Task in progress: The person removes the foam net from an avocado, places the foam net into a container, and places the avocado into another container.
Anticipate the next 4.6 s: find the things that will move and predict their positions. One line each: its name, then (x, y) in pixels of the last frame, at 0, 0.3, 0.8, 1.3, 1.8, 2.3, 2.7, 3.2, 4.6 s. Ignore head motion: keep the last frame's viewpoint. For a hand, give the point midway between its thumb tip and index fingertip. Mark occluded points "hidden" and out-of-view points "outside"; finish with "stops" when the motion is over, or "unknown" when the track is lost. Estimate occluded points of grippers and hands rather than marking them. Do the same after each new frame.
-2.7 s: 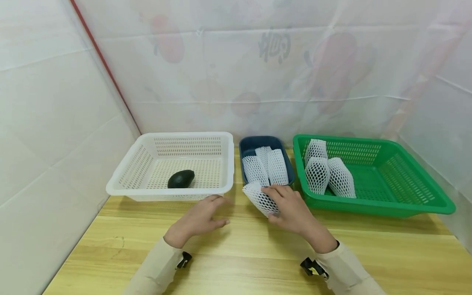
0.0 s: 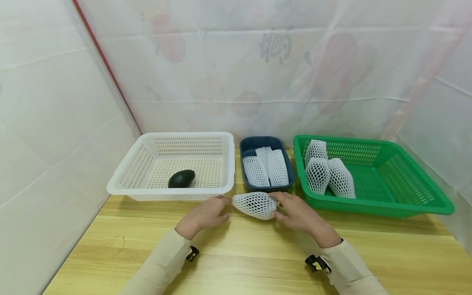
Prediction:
white foam net sleeve: (255, 205) (257, 206) (260, 207) (262, 209) stops
left hand: (234, 211) (239, 210) (242, 209) (247, 212) (250, 213) (252, 215) (253, 215) (253, 215) (249, 217)
right hand: (275, 207) (275, 208) (281, 208) (282, 207) (282, 207) (281, 207) (283, 207) (285, 208) (292, 209)

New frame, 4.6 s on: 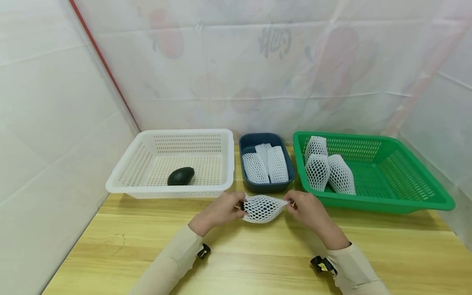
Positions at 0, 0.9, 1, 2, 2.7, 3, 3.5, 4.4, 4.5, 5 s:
right hand: (292, 206) (278, 206) (276, 207) (284, 208) (289, 207) (288, 208) (288, 205) (276, 208) (276, 207) (282, 206)

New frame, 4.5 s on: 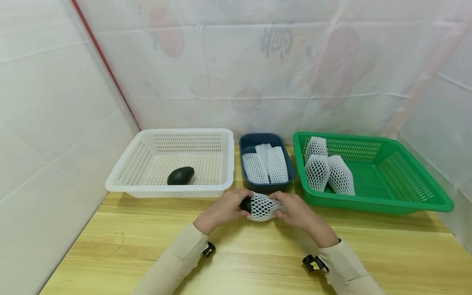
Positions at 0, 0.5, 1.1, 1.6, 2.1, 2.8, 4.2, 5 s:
dark green avocado: (255, 206) (252, 207) (250, 206) (252, 206) (253, 206) (248, 206) (233, 209) (218, 206)
white foam net sleeve: (265, 206) (268, 207) (269, 206) (266, 206) (265, 206) (271, 206) (273, 188) (266, 166)
left hand: (255, 207) (253, 208) (254, 209) (256, 208) (256, 209) (251, 210) (236, 213) (221, 210)
right hand: (276, 208) (282, 206) (281, 206) (275, 208) (273, 209) (282, 207) (284, 189) (279, 161)

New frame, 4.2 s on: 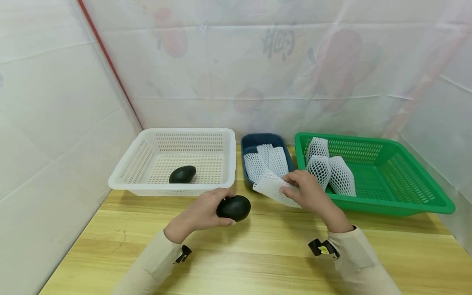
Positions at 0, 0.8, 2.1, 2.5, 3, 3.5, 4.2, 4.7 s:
dark green avocado: (234, 208) (219, 205) (209, 199) (209, 189) (204, 175) (202, 170) stops
white foam net sleeve: (274, 188) (267, 166) (262, 162) stops
left hand: (237, 212) (222, 209) (211, 204) (210, 192) (206, 177) (204, 170) (206, 168) (212, 171)
right hand: (285, 189) (280, 161) (271, 165) (264, 175) (253, 179) (245, 181) (236, 181) (239, 181)

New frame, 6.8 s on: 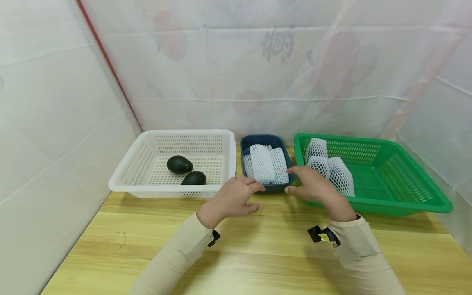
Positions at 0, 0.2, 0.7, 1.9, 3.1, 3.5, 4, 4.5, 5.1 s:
avocado wrapped in white foam net: (319, 167) (319, 167) (319, 167) (316, 171) (315, 170) (316, 170) (318, 163) (321, 157) (317, 163)
left hand: (266, 200) (267, 204) (272, 206) (284, 207) (297, 211) (298, 215) (298, 211) (298, 207) (288, 210)
right hand: (290, 181) (294, 181) (303, 176) (326, 169) (324, 171) (325, 171) (326, 164) (328, 158) (324, 162)

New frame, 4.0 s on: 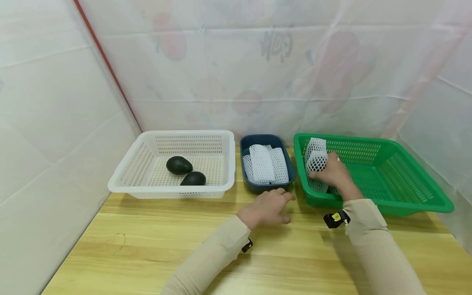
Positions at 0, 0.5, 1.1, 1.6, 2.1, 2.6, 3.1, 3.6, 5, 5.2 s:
avocado wrapped in white foam net: (317, 164) (320, 158) (316, 163) (307, 166) (299, 169) (288, 179) (277, 189) (268, 197) (261, 204) (262, 204)
left hand: (298, 211) (297, 207) (288, 211) (274, 215) (260, 214) (249, 213) (241, 213) (237, 215) (228, 212) (229, 212)
right hand: (326, 164) (328, 158) (324, 162) (318, 167) (307, 171) (296, 181) (285, 191) (276, 200) (270, 202) (271, 203)

